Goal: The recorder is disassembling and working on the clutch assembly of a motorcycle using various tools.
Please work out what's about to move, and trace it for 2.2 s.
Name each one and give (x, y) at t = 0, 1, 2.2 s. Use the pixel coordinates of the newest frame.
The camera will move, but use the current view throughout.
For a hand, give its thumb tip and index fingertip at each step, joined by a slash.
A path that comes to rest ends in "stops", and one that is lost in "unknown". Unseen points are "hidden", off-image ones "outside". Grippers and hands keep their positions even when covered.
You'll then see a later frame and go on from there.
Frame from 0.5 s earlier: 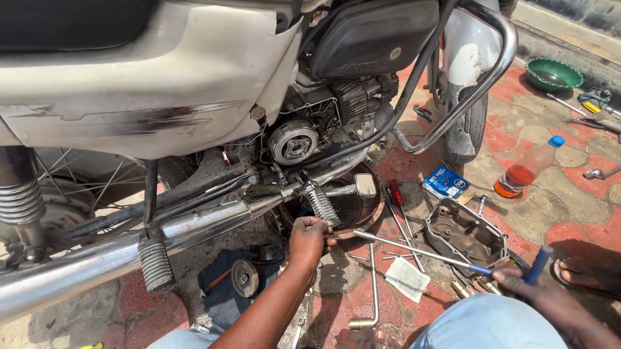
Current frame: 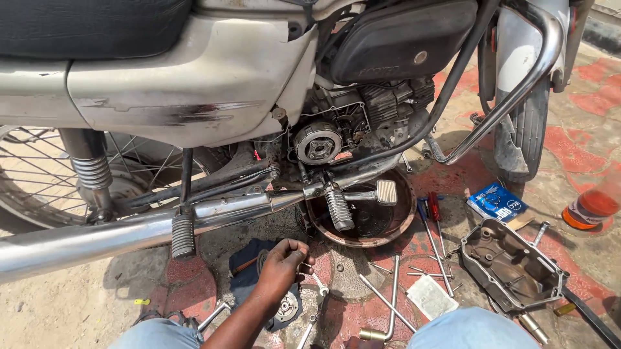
left hand: (302, 247)/(305, 251) (292, 278)/(302, 258) (281, 293)/(293, 279)
right hand: (484, 313)/(480, 308) (356, 144)/(351, 132) (417, 253)/(421, 253)

